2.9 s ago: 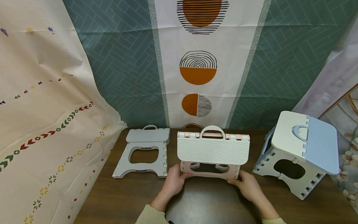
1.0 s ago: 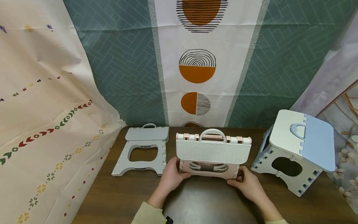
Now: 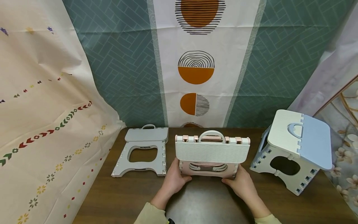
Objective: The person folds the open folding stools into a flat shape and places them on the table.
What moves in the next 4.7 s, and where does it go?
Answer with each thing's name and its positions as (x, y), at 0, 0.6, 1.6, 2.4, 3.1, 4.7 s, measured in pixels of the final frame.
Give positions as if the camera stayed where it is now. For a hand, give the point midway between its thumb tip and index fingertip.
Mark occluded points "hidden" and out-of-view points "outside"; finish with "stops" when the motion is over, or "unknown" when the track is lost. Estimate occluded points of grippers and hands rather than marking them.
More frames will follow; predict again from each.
pink and white folding stool: (211, 156) (210, 156) (209, 152) (205, 145) (202, 150) (196, 148)
left hand: (185, 167) (183, 168) (183, 169) (181, 168) (183, 172) (175, 165)
right hand: (225, 174) (225, 174) (226, 173) (225, 174) (223, 177) (214, 172)

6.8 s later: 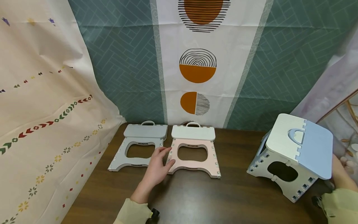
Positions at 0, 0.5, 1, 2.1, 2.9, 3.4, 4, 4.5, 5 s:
blue and white folding stool: hidden hidden (288, 153) (279, 158) (272, 157) stops
left hand: (171, 154) (171, 155) (172, 155) (191, 162) (227, 177) (235, 176) (237, 182) stops

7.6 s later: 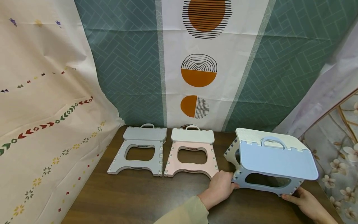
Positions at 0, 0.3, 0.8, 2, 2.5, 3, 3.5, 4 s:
blue and white folding stool: (271, 161) (271, 161) (271, 162) (273, 165) (278, 169) (277, 168) (279, 169) hidden
left hand: (235, 186) (236, 186) (236, 187) (236, 186) (235, 186) (234, 183) (235, 177) unknown

